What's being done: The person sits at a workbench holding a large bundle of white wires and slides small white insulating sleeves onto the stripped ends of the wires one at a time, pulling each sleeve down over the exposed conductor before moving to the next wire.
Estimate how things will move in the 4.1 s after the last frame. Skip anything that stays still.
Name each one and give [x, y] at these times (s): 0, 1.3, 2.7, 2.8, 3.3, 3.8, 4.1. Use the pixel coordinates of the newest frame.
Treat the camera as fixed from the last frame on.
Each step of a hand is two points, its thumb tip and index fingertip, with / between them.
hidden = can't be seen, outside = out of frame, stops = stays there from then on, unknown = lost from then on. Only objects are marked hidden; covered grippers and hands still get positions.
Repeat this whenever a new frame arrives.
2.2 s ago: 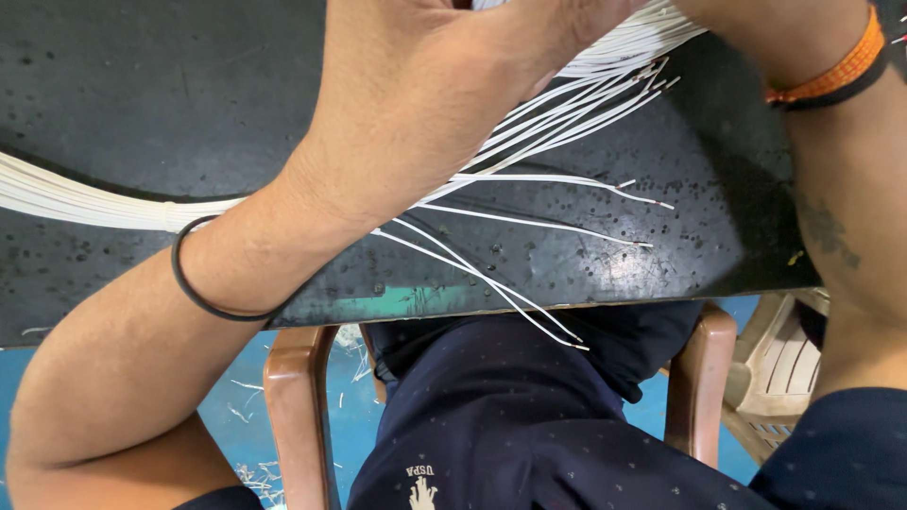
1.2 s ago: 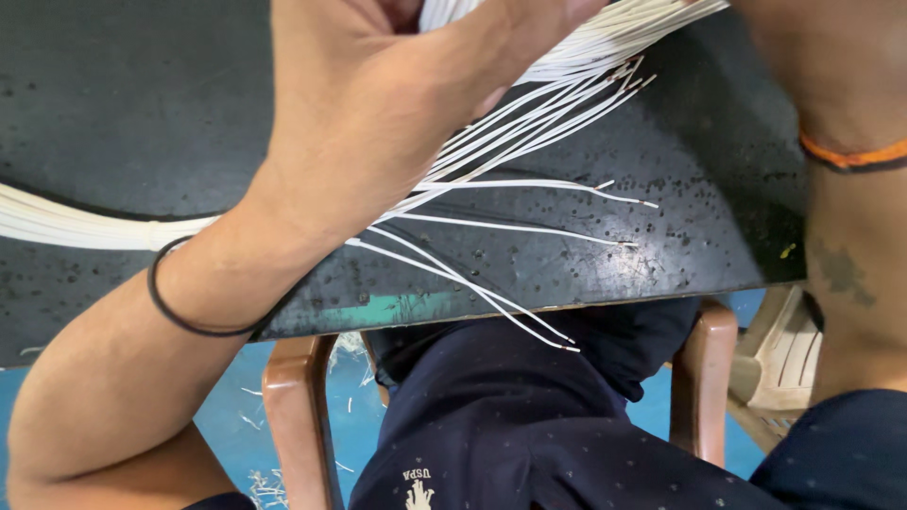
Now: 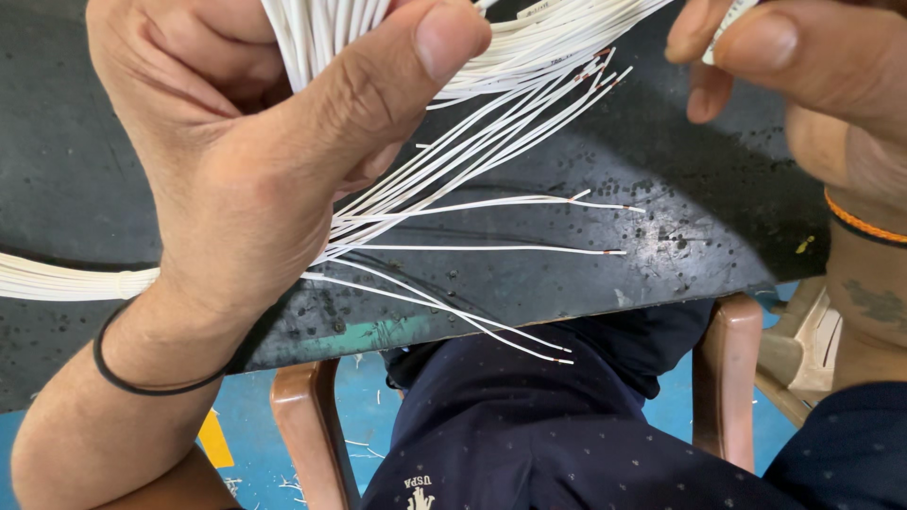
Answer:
large bundle of white wires: [323, 31] [373, 48] [406, 64] [402, 63] [415, 66] [463, 84] [442, 74]
small white insulating sleeve: [730, 24] hidden [803, 37] [809, 40] [784, 43] [650, 107] [601, 101]
single white wire: hidden hidden [630, 85] [631, 84] [627, 82] [686, 94] [679, 83]
left hand: [435, 19]/[409, 91] [470, 85]/[454, 88] [487, 122]/[474, 103] [488, 122]/[480, 106] [503, 118]/[485, 107] [530, 144]/[525, 89] [530, 126]/[515, 116]
right hand: [773, 53]/[728, 71] [833, 49]/[758, 66] [888, 91]/[764, 71] [897, 93]/[766, 83] [788, 119]/[771, 79] [644, 128]/[629, 76] [632, 174]/[671, 66]

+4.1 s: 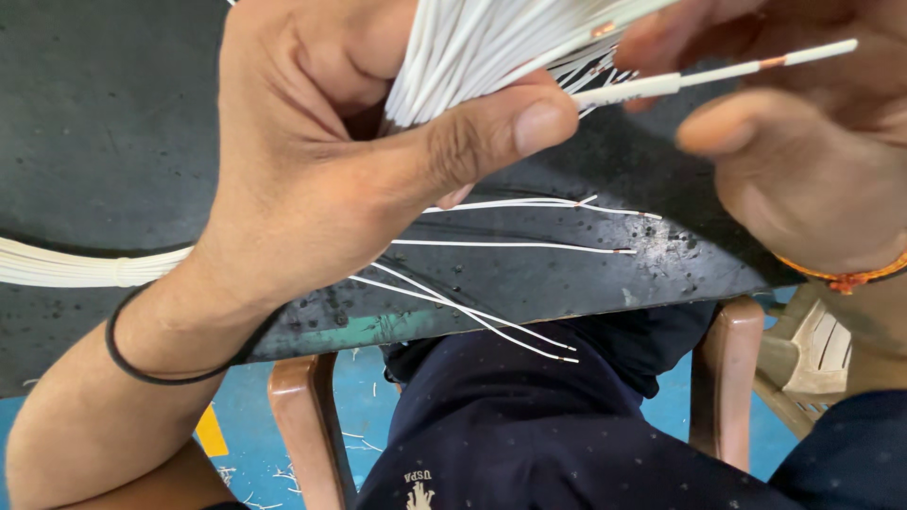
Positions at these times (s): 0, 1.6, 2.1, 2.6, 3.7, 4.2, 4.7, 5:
large bundle of white wires: [461, 60] hidden hidden hidden [421, 34] [363, 23] [364, 27] [326, 30]
single white wire: [709, 76] [448, 362] [562, 351] [543, 180] stops
right hand: [648, 171]/[693, 60] [647, 465]/[615, 484] [730, 430]/[732, 424] [708, 107]/[757, 45] outside unknown

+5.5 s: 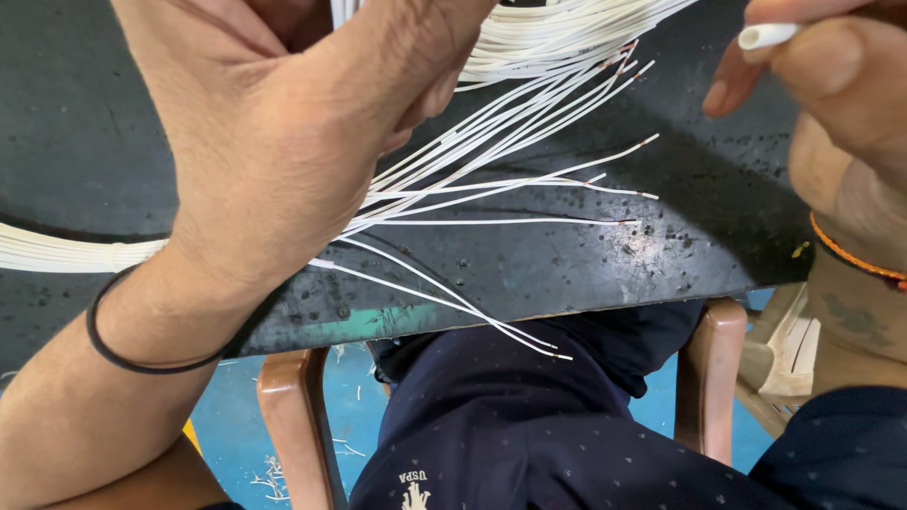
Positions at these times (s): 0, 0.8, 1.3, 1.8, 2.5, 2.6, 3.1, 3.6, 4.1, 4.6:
large bundle of white wires: [344, 11] [389, 23] [431, 34] [434, 36] [444, 46] [447, 49] [485, 58] [487, 54] [511, 19] outside
small white insulating sleeve: [768, 35] [812, 38] [814, 18] [807, 23] [818, 32] [775, 36] [647, 87] [639, 101] [631, 80] [567, 83]
single white wire: hidden hidden [671, 48] [672, 53] [669, 56] [664, 55] [633, 89] [691, 97] [680, 75] [621, 82]
left hand: [413, 12]/[428, 74] [490, 19]/[470, 58] [528, 74]/[500, 104] [531, 70]/[509, 94] [523, 97]/[521, 98] [525, 91]/[520, 98] [566, 103]/[555, 97] [552, 112]/[534, 117] [555, 97]/[522, 113] [541, 17]/[524, 72]
right hand: [749, 87]/[751, 67] [749, 85]/[758, 61] [751, 90]/[762, 62] [746, 94]/[759, 63] [766, 109]/[782, 73] [752, 122]/[775, 83] [676, 116]/[702, 75] [635, 127]/[649, 79] [700, 90]/[723, 57] [671, 86]/[697, 56]

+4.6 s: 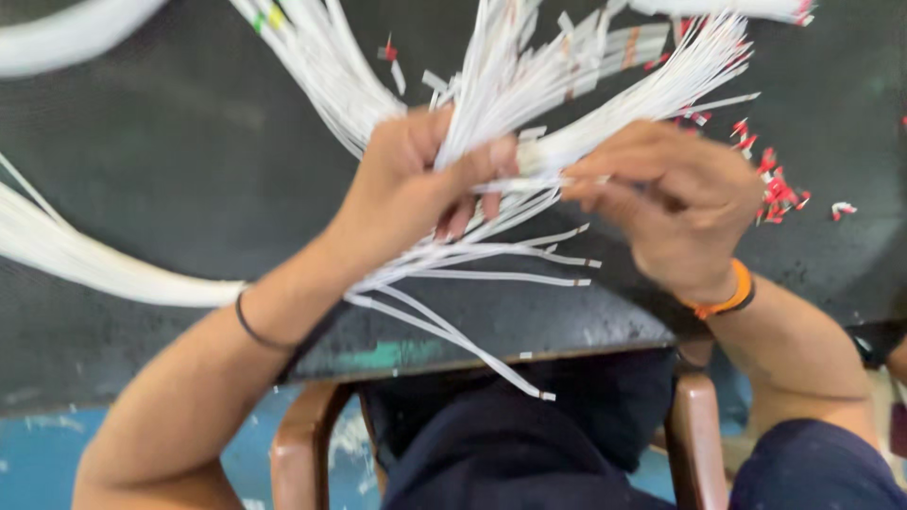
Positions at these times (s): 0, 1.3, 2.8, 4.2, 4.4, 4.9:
large bundle of white wires: [485, 106] [359, 191] [488, 98] [489, 134] [491, 136] [424, 82]
single white wire: [550, 181] [437, 343] [511, 252] hidden hidden hidden
single white wire: hidden hidden hidden [543, 159] [549, 158] [502, 74]
left hand: [504, 150]/[498, 178] [361, 21]/[350, 78] [498, 146]/[514, 152] [506, 192]/[502, 187] [506, 177]/[510, 186] [454, 97]/[470, 116]
right hand: [577, 184]/[586, 169] [507, 448]/[498, 429] [525, 167]/[520, 125] [539, 177]/[531, 171] [540, 176]/[531, 171] [534, 119]/[539, 90]

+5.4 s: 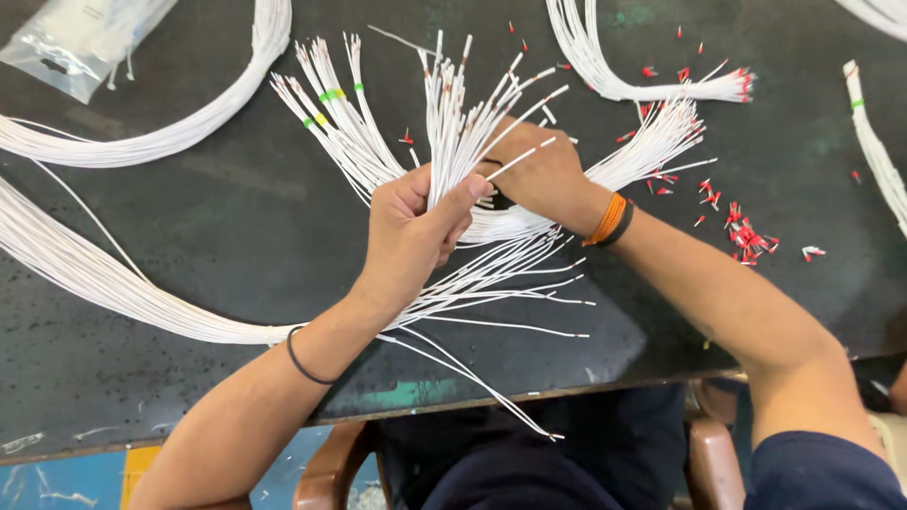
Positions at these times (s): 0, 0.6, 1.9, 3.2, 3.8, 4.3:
large bundle of white wires: [456, 149] [459, 157] [452, 179] [464, 200] [471, 205] [476, 207]
small white insulating sleeve: hidden [513, 181] [598, 223] [619, 194] [614, 202] [607, 217]
single white wire: [519, 157] [525, 161] [526, 179] [546, 204] [546, 220] [549, 225]
left hand: [476, 180]/[483, 194] [478, 184]/[490, 196] [477, 201]/[484, 206] [492, 221]/[493, 229] [498, 232]/[500, 226] [503, 233]/[502, 233]
right hand: [454, 165]/[451, 136] [517, 185]/[518, 174] [597, 234]/[603, 211] [628, 195]/[626, 196] [631, 209]/[625, 198] [616, 224]/[633, 204]

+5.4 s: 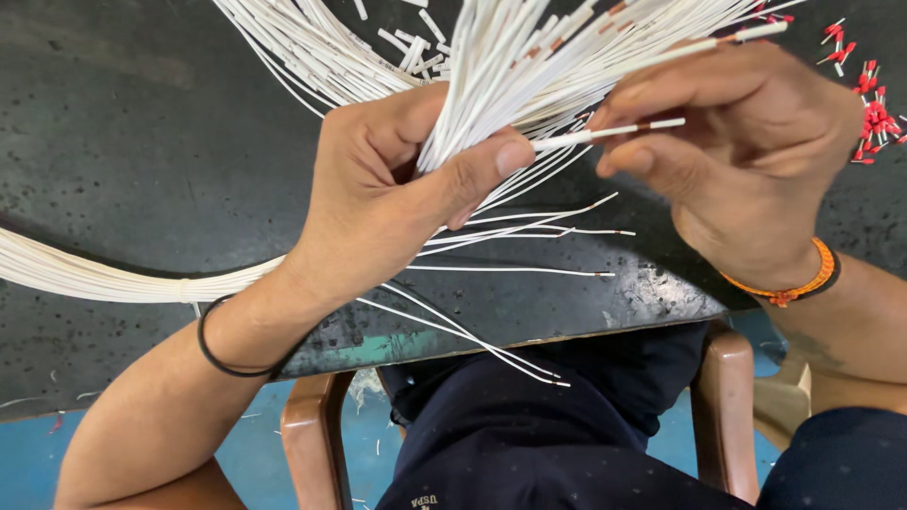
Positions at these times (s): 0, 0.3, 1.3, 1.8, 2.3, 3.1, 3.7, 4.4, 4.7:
large bundle of white wires: [479, 96] [485, 103] hidden hidden [309, 163] outside [478, 52] [482, 76] [449, 55]
single white wire: [609, 132] [614, 142] [558, 223] [433, 349] [446, 341] [503, 206] hidden hidden hidden
single white wire: hidden hidden hidden hidden hidden hidden [598, 37] [634, 70] [628, 48]
right hand: [624, 137]/[639, 100] [605, 156]/[615, 120] [667, 269]/[674, 238] [545, 489]/[522, 473] [541, 449]/[533, 444] [648, 176]/[645, 140] [548, 124]/[543, 39] [620, 93]/[593, 95] [591, 64]/[590, 50]

